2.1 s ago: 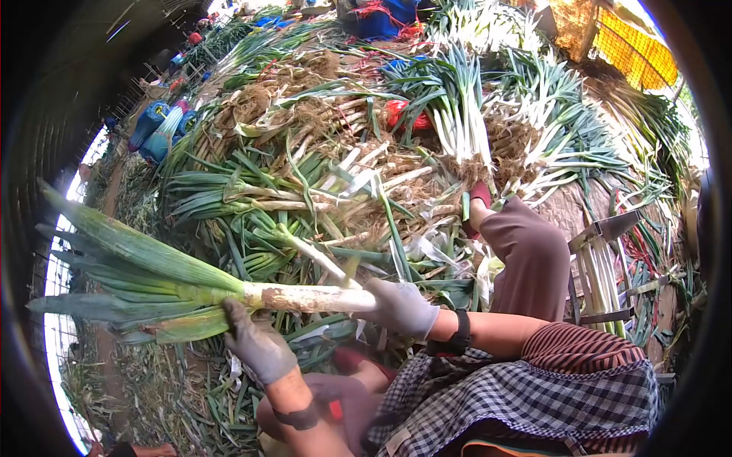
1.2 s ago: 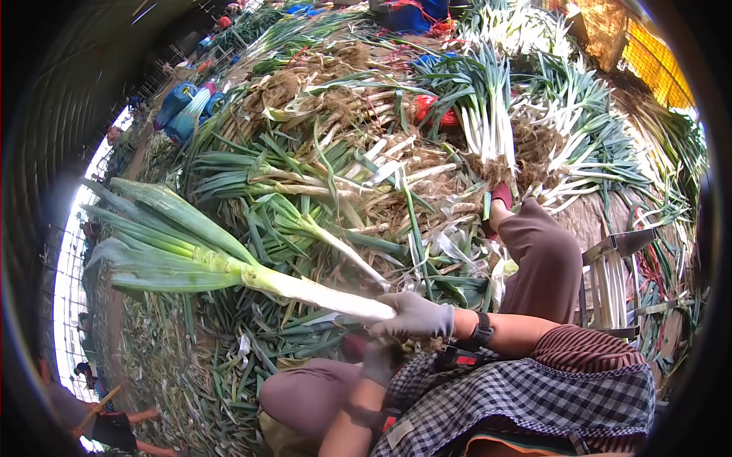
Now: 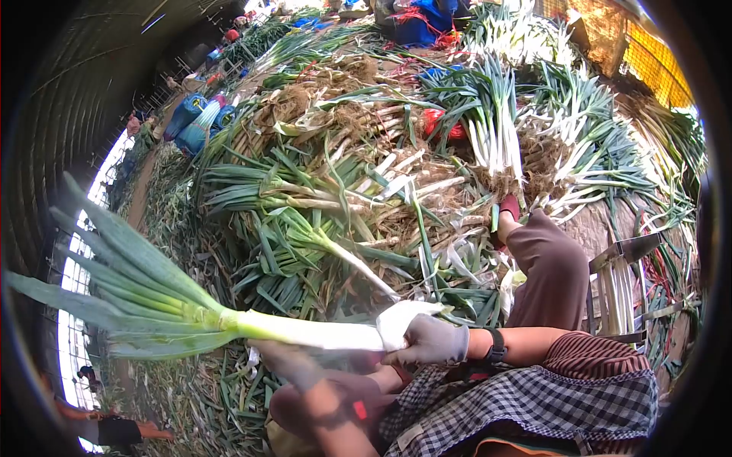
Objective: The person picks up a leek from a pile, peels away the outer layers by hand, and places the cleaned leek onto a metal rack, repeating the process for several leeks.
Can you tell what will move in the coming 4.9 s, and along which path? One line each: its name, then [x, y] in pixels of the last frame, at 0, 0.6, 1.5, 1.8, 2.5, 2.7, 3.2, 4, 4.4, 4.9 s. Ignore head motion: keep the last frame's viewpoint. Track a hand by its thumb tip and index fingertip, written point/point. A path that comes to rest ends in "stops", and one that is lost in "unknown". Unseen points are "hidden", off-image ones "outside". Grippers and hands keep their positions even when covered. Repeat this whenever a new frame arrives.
large leek with a thick white stalk and fanned leaves: [238, 323] [249, 313] [219, 390] [240, 374] [316, 415] [279, 443] [281, 416] [303, 428] [321, 430] [299, 423]
left hand: [250, 340]/[264, 321] [231, 317]/[243, 306] [353, 318]/[353, 318] [223, 359]/[248, 359] [279, 436]/[302, 435] outside [259, 427]/[255, 413] [309, 449]/[282, 450] outside/[318, 456] [311, 444]/[286, 444]
right hand: [391, 364]/[394, 352] [382, 348]/[381, 336] [402, 399]/[370, 377] [370, 359]/[369, 341] [397, 293]/[400, 296] [460, 284]/[469, 279] [323, 395]/[298, 340] [415, 263]/[415, 260] [292, 406]/[276, 387] [412, 352]/[412, 342]

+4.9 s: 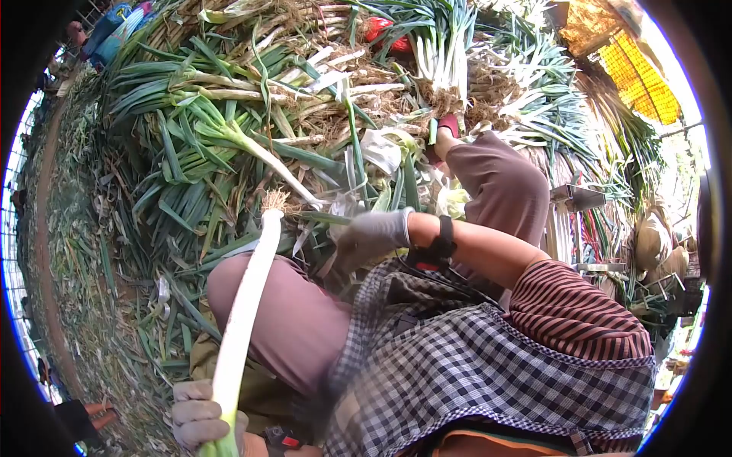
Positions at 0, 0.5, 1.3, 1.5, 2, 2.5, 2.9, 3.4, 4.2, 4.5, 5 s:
large leek with a thick white stalk and fanned leaves: [226, 388] [203, 377] [193, 392] [161, 388] outside hidden hidden [633, 201] hidden hidden hidden
slender leek with long drooping leaves: [208, 93] [208, 93] [208, 93] [208, 93] [208, 93] [208, 93] [208, 93] [208, 93] [208, 93] [208, 86] [188, 95]
left hand: [252, 417]/[221, 424] [158, 451]/[165, 395] [116, 399]/[137, 403] [104, 400]/[116, 401] [290, 44]/[321, 50] unknown
right hand: [350, 268]/[346, 256] [303, 330]/[277, 318] [374, 350]/[363, 326] [405, 313]/[403, 298] [445, 308]/[447, 291] unknown

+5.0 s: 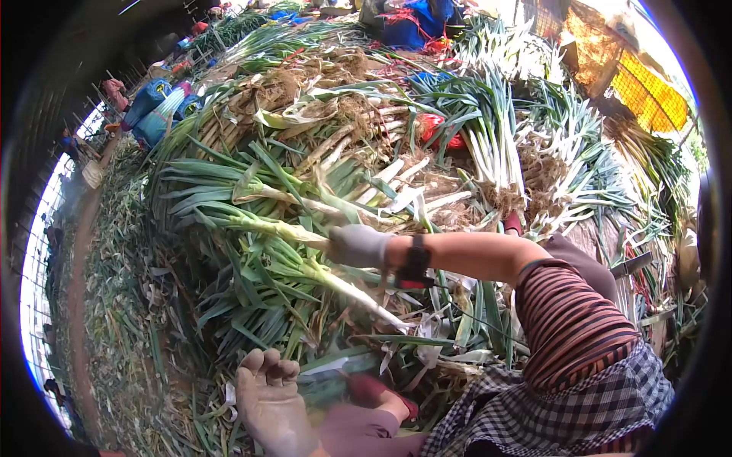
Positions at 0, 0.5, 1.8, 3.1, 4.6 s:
slender leek with long drooping leaves: [272, 227] [343, 337] [426, 308] [385, 415] [374, 380]
left hand: [237, 374]/[253, 353] [347, 337]/[341, 316] [449, 341]/[443, 327] [455, 396]/[453, 374] [457, 394]/[448, 378]
right hand: [334, 252]/[341, 248] [463, 357]/[460, 337] [486, 360]/[476, 336] [486, 407]/[479, 418] [487, 393]/[464, 378]

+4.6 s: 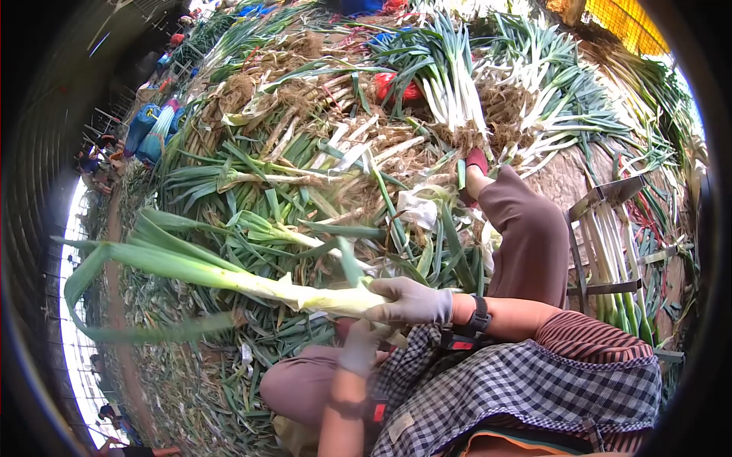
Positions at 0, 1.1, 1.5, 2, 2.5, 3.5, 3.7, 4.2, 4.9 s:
slender leek with long drooping leaves: [252, 284] [266, 300] [269, 298] [269, 306] [275, 300] [254, 312] [247, 318] [257, 325] [281, 335]
left hand: [380, 323]/[376, 309] [234, 295]/[238, 276] [227, 301]/[237, 275] [229, 299]/[246, 257] [239, 284]/[251, 268] [225, 307]/[227, 281] [206, 322]/[211, 294] [211, 328]/[233, 290] [223, 332]/[259, 294]
right hand: [369, 314]/[360, 301] [321, 272]/[316, 267] [336, 269]/[340, 265] [288, 321]/[284, 298] [292, 309]/[297, 297] [289, 305]/[294, 301] [351, 268]/[356, 265] [283, 319]/[287, 317] [318, 323]/[319, 322]

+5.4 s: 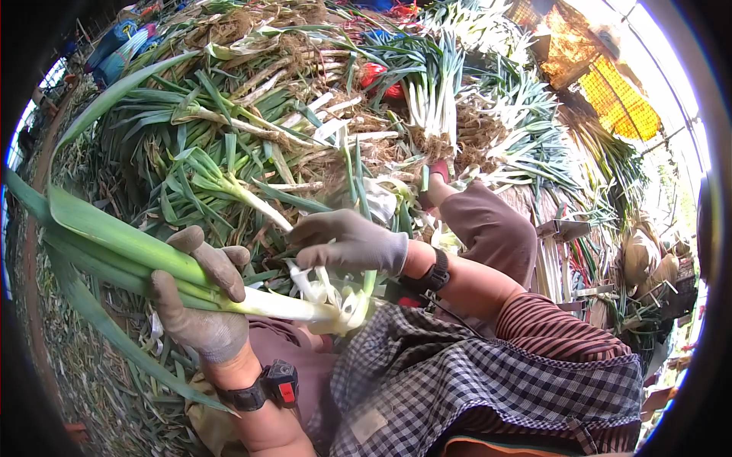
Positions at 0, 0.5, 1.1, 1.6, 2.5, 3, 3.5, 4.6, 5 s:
slender leek with long drooping leaves: [229, 298] [192, 302] [170, 269] [147, 267] [147, 323] [152, 331] [156, 314] [208, 411] [202, 415]
left hand: [145, 278]/[196, 224] [119, 283]/[145, 240] [131, 265]/[168, 216] [133, 252]/[165, 232] [89, 316]/[110, 299] [93, 341]/[108, 322] [106, 303]/[128, 287] [175, 429]/[195, 411] [176, 432]/[182, 409]
right hand: [306, 260]/[300, 245] [362, 297]/[363, 291] [263, 293]/[264, 300] [290, 319]/[282, 306] [355, 330]/[368, 312] [378, 270]/[348, 249] [292, 330]/[285, 327] [298, 323]/[289, 304] [301, 325]/[296, 312]

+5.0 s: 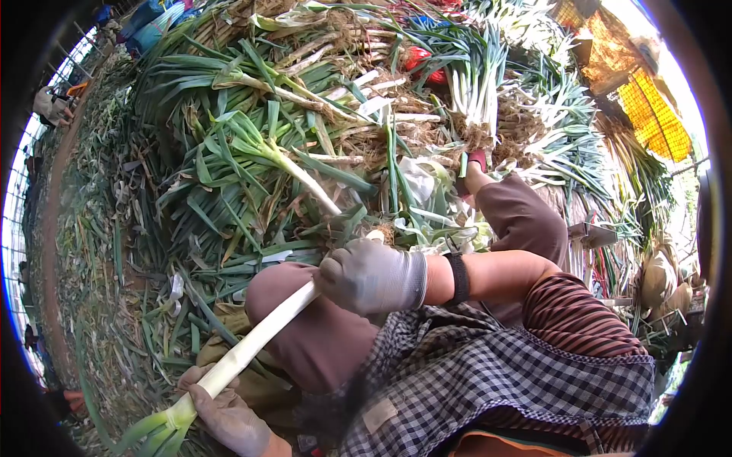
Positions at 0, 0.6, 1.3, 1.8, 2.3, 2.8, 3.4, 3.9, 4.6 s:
slender leek with long drooping leaves: [220, 375] [240, 376] [234, 353] outside hidden hidden hidden hidden hidden
short leek with bent light green leaves: [279, 158] [279, 158] [279, 158] [279, 158] [279, 158] [284, 152] [258, 93] [235, 160] [271, 162]
left hand: [187, 391]/[198, 368] [234, 403]/[205, 363] [194, 382]/[195, 364] [410, 186]/[384, 156] [295, 151]/[302, 149] [253, 166]/[264, 161] [243, 176]/[260, 170] [222, 171]/[249, 158] [300, 184]/[301, 173]
right hand: [336, 290]/[332, 276] [357, 297]/[340, 280] [457, 243]/[448, 231] [437, 197]/[427, 191] [566, 99]/[567, 110] [321, 182]/[328, 181] [308, 152]/[319, 147] [350, 240]/[349, 225] [390, 243]/[372, 243]

